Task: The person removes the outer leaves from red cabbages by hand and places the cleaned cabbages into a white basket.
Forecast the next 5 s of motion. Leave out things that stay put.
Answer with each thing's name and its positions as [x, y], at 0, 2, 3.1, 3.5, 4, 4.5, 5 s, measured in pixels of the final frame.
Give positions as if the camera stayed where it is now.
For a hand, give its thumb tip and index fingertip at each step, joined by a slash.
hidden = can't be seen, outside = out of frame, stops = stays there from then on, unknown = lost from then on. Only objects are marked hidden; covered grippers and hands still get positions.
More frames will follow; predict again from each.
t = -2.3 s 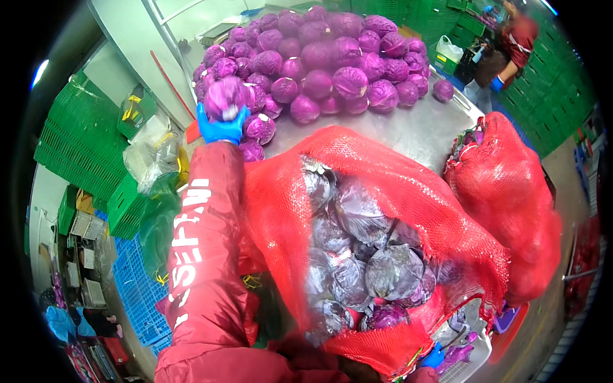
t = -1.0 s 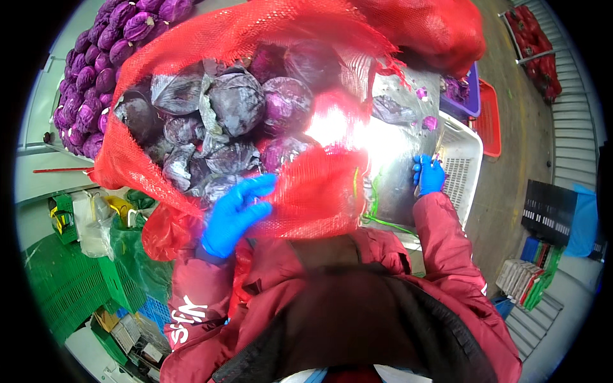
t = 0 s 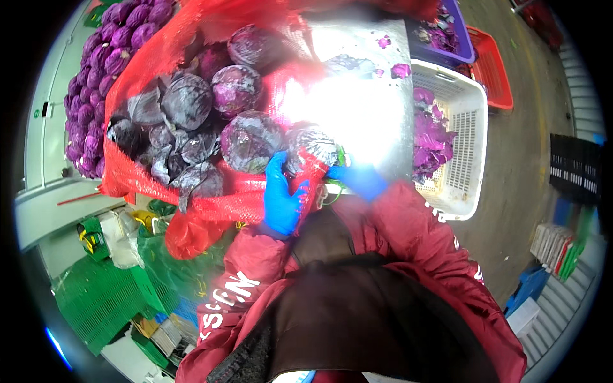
red cabbage: [311, 148] [370, 118] [357, 118] [349, 131] [362, 127] [364, 126] [348, 137]
curved knife with wooden handle: hidden [394, 127] hidden hidden [374, 122] [398, 117] [414, 114]
open red mesh sack: [216, 120] [223, 104] stops
left hand: [303, 183]/[285, 153] [386, 136]/[361, 95] [378, 138]/[357, 95] [359, 154]/[338, 109] [376, 135]/[359, 109] [380, 137]/[361, 103] [350, 154]/[334, 113]
right hand: [319, 172]/[326, 144] [389, 136]/[395, 125] [370, 123]/[374, 110] [395, 110]/[395, 108] [375, 138]/[387, 116] [380, 125]/[388, 109] [408, 124]/[411, 123]

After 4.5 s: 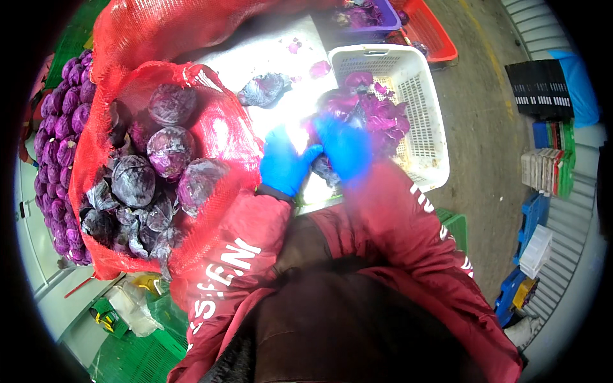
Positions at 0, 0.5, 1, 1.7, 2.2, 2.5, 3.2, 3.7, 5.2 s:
red cabbage: [300, 140] [290, 155] [298, 143] [308, 153] [299, 152] [303, 157] [293, 164] [296, 162] [257, 153]
curved knife with wooden handle: [331, 119] [351, 107] hidden hidden hidden hidden [374, 126] hidden hidden
left hand: [317, 148]/[288, 121] [294, 174]/[267, 139] [317, 158]/[290, 127] [315, 179]/[295, 138] [315, 163]/[289, 133] [321, 171]/[300, 141] [307, 175]/[285, 143] [285, 162]/[280, 133] [224, 147]/[255, 127]
right hand: [312, 137]/[318, 116] [347, 120]/[351, 117] [314, 138]/[322, 124] [354, 112]/[359, 114] [313, 141]/[317, 136] [346, 147]/[351, 139] [368, 139]/[372, 138] [329, 138]/[328, 134] [323, 132]/[317, 117]

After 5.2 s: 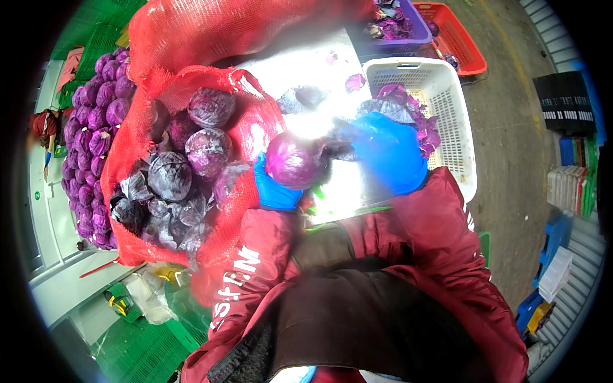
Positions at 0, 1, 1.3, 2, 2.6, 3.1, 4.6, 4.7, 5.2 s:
red cabbage: [294, 160] [308, 193] [303, 184] [305, 175] [310, 189] [291, 172] [326, 160] [333, 153] [345, 139]
curved knife with wooden handle: hidden [304, 176] [316, 171] [342, 160] [345, 178] [402, 148] hidden [368, 141] [358, 139]
left hand: [263, 152]/[293, 134] [279, 165]/[304, 157] [268, 170]/[294, 147] [265, 160]/[294, 138] [278, 170]/[292, 151] [274, 161]/[296, 147] [330, 182]/[307, 141] [335, 176]/[325, 129] [368, 159]/[340, 110]
right hand: [357, 143]/[352, 129] [321, 207]/[314, 173] [336, 168]/[341, 146] [321, 172]/[324, 142] [323, 190]/[320, 169] [398, 153]/[404, 138] [345, 154]/[352, 146] [351, 149]/[357, 140] [367, 158]/[375, 135]

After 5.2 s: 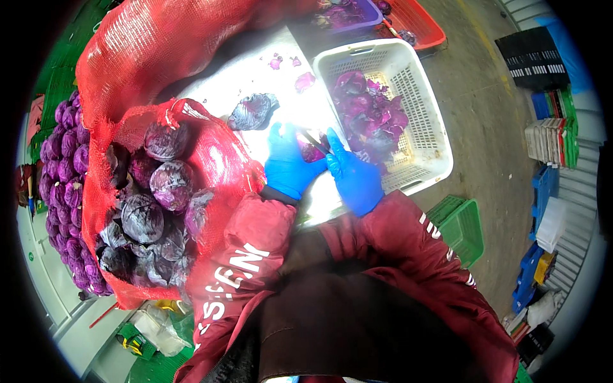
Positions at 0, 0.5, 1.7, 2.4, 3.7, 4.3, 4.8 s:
red cabbage: [302, 146] [310, 156] [272, 184] [249, 199] [92, 270] [63, 279] hidden
curved knife with wooden handle: [315, 143] hidden [346, 178] [407, 107] [340, 108] [307, 117] [279, 136]
purple cabbage leaf: hidden hidden [305, 166] [379, 73] hidden hidden hidden
left hand: [330, 161]/[291, 116] [335, 177]/[306, 133] [242, 189]/[255, 163] [291, 197]/[289, 171] [94, 291]/[85, 264] [63, 294]/[58, 275] [83, 290]/[84, 272]
right hand: [328, 161]/[333, 134] [336, 127]/[330, 126] [324, 163]/[301, 140] [394, 94]/[387, 86] [327, 99]/[326, 96] [297, 122]/[294, 121] [271, 144]/[270, 135]

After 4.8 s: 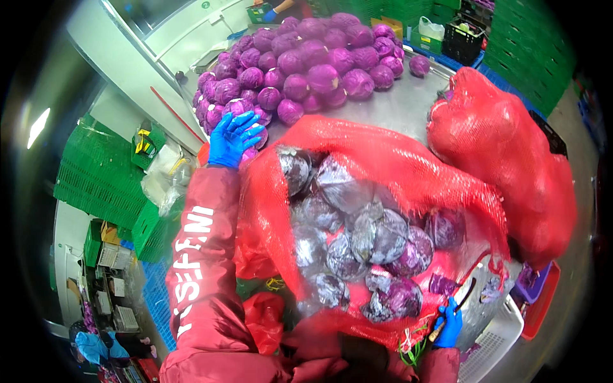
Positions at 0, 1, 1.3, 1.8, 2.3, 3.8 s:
red cabbage with dark leaves: [396, 298] [393, 300] [393, 303] [460, 328] [445, 327] [444, 341]
curved knife with wooden handle: [456, 308] [420, 299] [423, 303] [459, 353] [454, 346] [473, 358]
left hand: [227, 113]/[250, 113] [382, 332]/[365, 296] [381, 309]/[377, 294] [448, 337]/[471, 311] [437, 336]/[460, 298] [443, 343]/[461, 315]
right hand: [450, 307]/[452, 299] [411, 303]/[423, 286] [414, 306]/[419, 294] [447, 352]/[452, 346] [446, 354]/[450, 350] [461, 356]/[470, 348]

